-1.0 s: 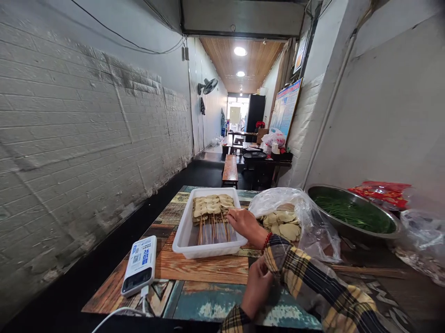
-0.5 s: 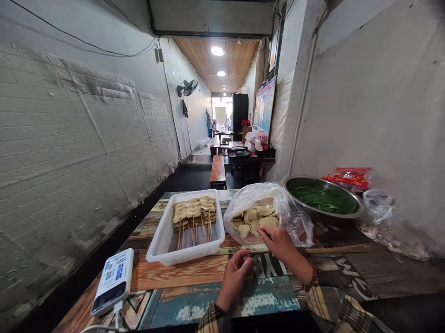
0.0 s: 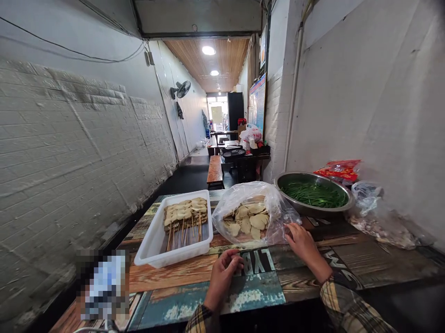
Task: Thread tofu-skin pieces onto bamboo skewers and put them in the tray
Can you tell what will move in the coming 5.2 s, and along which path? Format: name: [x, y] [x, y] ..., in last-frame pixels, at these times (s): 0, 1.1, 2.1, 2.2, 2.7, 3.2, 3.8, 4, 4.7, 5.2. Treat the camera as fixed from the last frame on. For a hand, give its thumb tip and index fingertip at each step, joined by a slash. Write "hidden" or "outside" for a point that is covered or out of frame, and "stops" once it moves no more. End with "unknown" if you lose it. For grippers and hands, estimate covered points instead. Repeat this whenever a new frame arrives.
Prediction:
bundle of bamboo skewers: [334, 242] [317, 241] [272, 257] [270, 259] [265, 265] [267, 266] [319, 260] [353, 260] [341, 259] [341, 259]
single bamboo skewer: hidden hidden hidden hidden hidden hidden hidden hidden [285, 230] [285, 248]
left hand: [239, 256]/[238, 253] [247, 252]/[243, 248] [267, 262]/[270, 264] [267, 262]/[269, 265] [253, 264]/[255, 272] [249, 261]/[251, 272] [228, 256]/[226, 264] [229, 252]/[227, 262] [258, 261]/[257, 271] [247, 252]/[250, 251]
right hand: [288, 232]/[285, 227] [306, 249]/[302, 247] [277, 259]/[276, 262] [277, 260]/[276, 263] [272, 265]/[275, 265] [273, 272]/[275, 268] [302, 256]/[295, 256] [309, 246]/[303, 244] [286, 224]/[281, 220] [267, 222]/[263, 223]

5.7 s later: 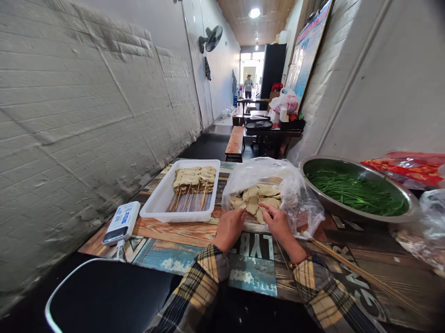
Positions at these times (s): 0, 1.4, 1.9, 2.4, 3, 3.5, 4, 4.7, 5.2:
single bamboo skewer: [275, 237] [283, 239] [281, 233] [268, 235] [265, 235] [263, 240] [257, 241] stops
tofu-skin piece: hidden [241, 216] [245, 221] [245, 226] [236, 215] stops
left hand: [244, 215]/[245, 215] [240, 216]/[239, 218] [240, 221]/[242, 213] [239, 217]/[243, 219] [235, 216]/[232, 214] [236, 217]/[233, 215] [235, 218]/[233, 214] [236, 219]/[233, 215] [238, 220]/[236, 218]
right hand: [264, 212]/[257, 205] [270, 210]/[265, 208] [269, 213]/[269, 212] [252, 228]/[251, 230] [254, 222]/[248, 217] [253, 228]/[250, 228] [248, 234]/[239, 226] stops

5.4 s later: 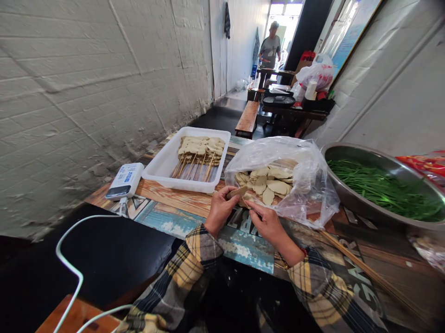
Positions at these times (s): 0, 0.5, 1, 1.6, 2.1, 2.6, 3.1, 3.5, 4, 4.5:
single bamboo skewer: [259, 218] [260, 219] [258, 218] [255, 219] [255, 218] [255, 218] [257, 218] [254, 215] [255, 215] [273, 208]
tofu-skin piece: [238, 192] [241, 195] [240, 194] [241, 195] [243, 195] [244, 195] [249, 199] [244, 196] [245, 197] [255, 191]
left hand: [242, 196]/[241, 193] [245, 198]/[242, 194] [240, 193]/[238, 193] [239, 194]/[237, 196] [241, 195]/[238, 197] [241, 196]/[239, 197] [247, 200]/[243, 203] [242, 194]/[241, 201] [242, 193]/[239, 201] [242, 189]/[244, 190]
right hand: [251, 211]/[241, 201] [251, 210]/[242, 201] [250, 211]/[242, 204] [249, 212]/[241, 205] [250, 211]/[242, 205] [250, 210]/[244, 208] [250, 208]/[247, 212] [248, 208]/[246, 213] [249, 209]/[247, 215] [266, 197]/[262, 202]

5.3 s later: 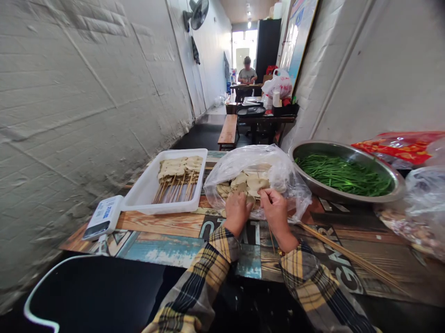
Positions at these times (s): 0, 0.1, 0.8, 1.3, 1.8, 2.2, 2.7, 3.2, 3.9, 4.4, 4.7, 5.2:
single bamboo skewer: [268, 222] [269, 222] [268, 224] [262, 222] [250, 216] [244, 222] stops
tofu-skin piece: [256, 189] [255, 189] [254, 194] [243, 195] [234, 203] [228, 213] [228, 214] [228, 216] [232, 213] [229, 214] stops
tofu-skin piece: [248, 200] [249, 201] [244, 203] [228, 198] [223, 198] [220, 196] stops
left hand: [249, 204]/[246, 202] [248, 204]/[248, 202] [239, 204]/[241, 202] [226, 198]/[226, 196] [220, 199]/[218, 192] [216, 198]/[212, 198] [216, 198]/[213, 195] [216, 199]/[213, 196] [222, 201]/[220, 200] [220, 199]/[218, 198] [219, 199]/[215, 201] [217, 200]/[213, 202]
right hand: [262, 192]/[258, 197] [261, 192]/[258, 198] [260, 193]/[257, 197] [251, 200]/[249, 205] [242, 209]/[241, 215] [237, 216]/[237, 223] [236, 218]/[237, 224] [237, 218]/[237, 224] [239, 217]/[238, 223] [237, 217]/[236, 222] stops

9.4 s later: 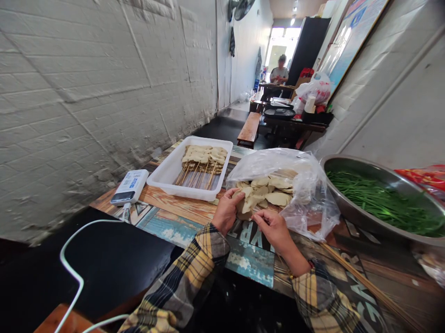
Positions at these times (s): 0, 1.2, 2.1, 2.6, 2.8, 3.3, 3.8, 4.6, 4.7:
single bamboo skewer: [259, 222] [264, 222] [289, 231] [287, 232] [277, 219] [269, 223] stops
tofu-skin piece: [250, 205] [258, 209] [275, 197] [273, 192] [264, 196] [252, 212] stops
tofu-skin piece: [248, 194] [254, 197] [271, 189] [269, 186] [260, 190] [252, 202] stops
tofu-skin piece: hidden hidden [254, 194] [255, 192] [247, 189] [242, 188] stops
left hand: [247, 193]/[241, 191] [258, 197]/[253, 196] [255, 197]/[254, 198] [251, 195]/[250, 195] [245, 191]/[240, 190] [240, 190]/[236, 185] [240, 191]/[238, 186] stops
right hand: [254, 215]/[252, 222] [260, 213]/[257, 220] [286, 199]/[282, 203] [280, 201]/[276, 206] [272, 205]/[269, 211] [262, 217]/[262, 225] stops

